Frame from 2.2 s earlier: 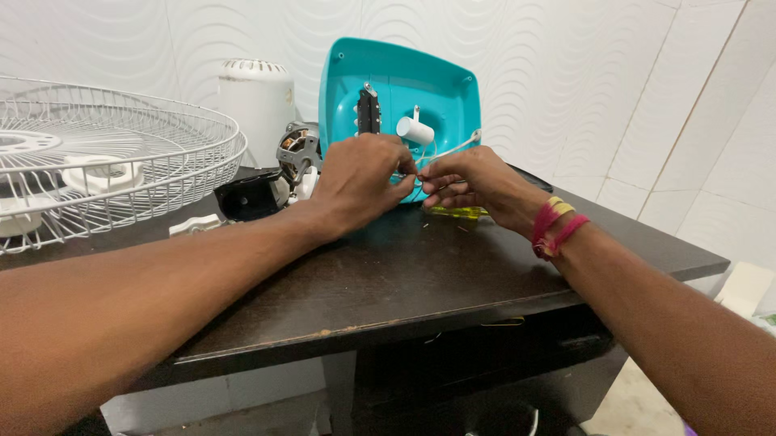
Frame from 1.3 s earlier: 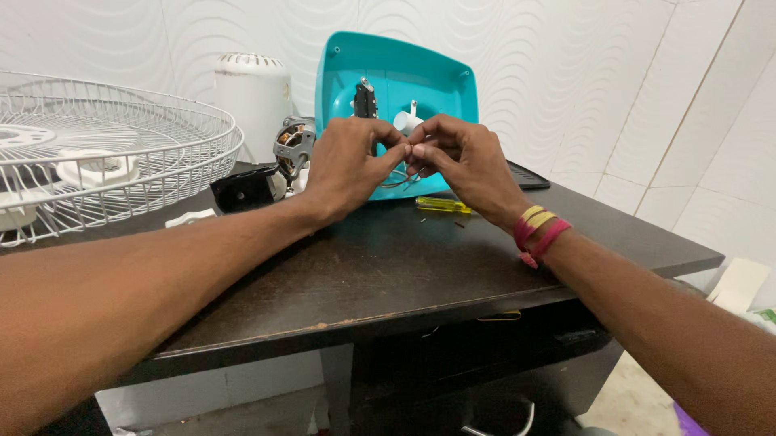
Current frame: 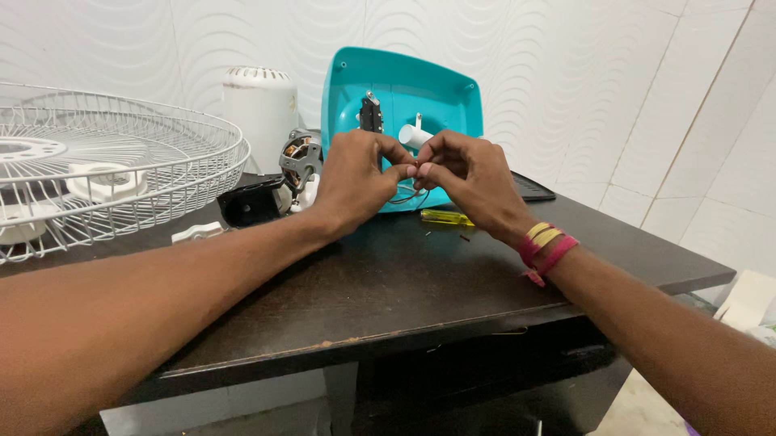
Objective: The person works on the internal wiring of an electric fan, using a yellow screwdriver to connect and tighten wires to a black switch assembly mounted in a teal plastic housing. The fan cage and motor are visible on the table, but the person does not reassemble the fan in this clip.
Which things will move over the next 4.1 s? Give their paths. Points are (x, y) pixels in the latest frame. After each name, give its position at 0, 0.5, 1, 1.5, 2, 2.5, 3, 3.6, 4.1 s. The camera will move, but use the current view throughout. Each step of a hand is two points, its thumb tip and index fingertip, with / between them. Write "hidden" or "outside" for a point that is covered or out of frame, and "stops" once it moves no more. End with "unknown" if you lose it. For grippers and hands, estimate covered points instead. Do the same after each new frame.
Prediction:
right hand: (421, 166)/(420, 164) (419, 162)/(419, 166) (422, 156)/(426, 173) (424, 155)/(424, 180) (420, 157)/(416, 181) (425, 160)/(424, 164) (416, 182)/(423, 179) (424, 164)/(425, 168) (431, 155)/(427, 170)

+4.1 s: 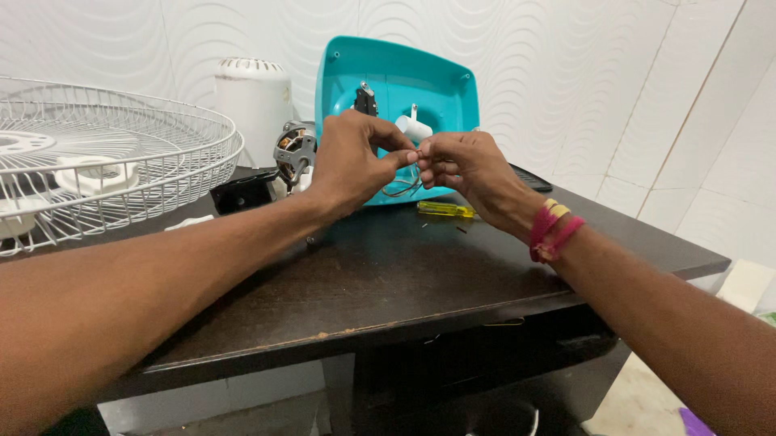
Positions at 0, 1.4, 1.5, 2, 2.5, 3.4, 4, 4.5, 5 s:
yellow screwdriver: (456, 211) (456, 211) (456, 211) (456, 211) (454, 197) (450, 174) (446, 148) (449, 149) (436, 153)
thin red wire: (418, 155) (411, 170) (413, 168) (415, 166) (421, 206) (416, 211) (413, 207) (410, 210) (405, 213)
left hand: (412, 155)/(413, 150) (404, 167)/(410, 163) (405, 171)/(410, 167) (408, 165)/(408, 162) (410, 207)/(420, 197) (405, 207)/(410, 207) (409, 199)/(417, 186) (404, 204)/(409, 205) (394, 208)/(407, 205)
right hand: (429, 146)/(425, 161) (419, 164)/(418, 168) (422, 164)/(418, 173) (427, 158)/(421, 164) (430, 210)/(431, 219) (442, 178)/(435, 167) (460, 115)/(448, 103) (463, 117)/(453, 106) (443, 124)/(443, 115)

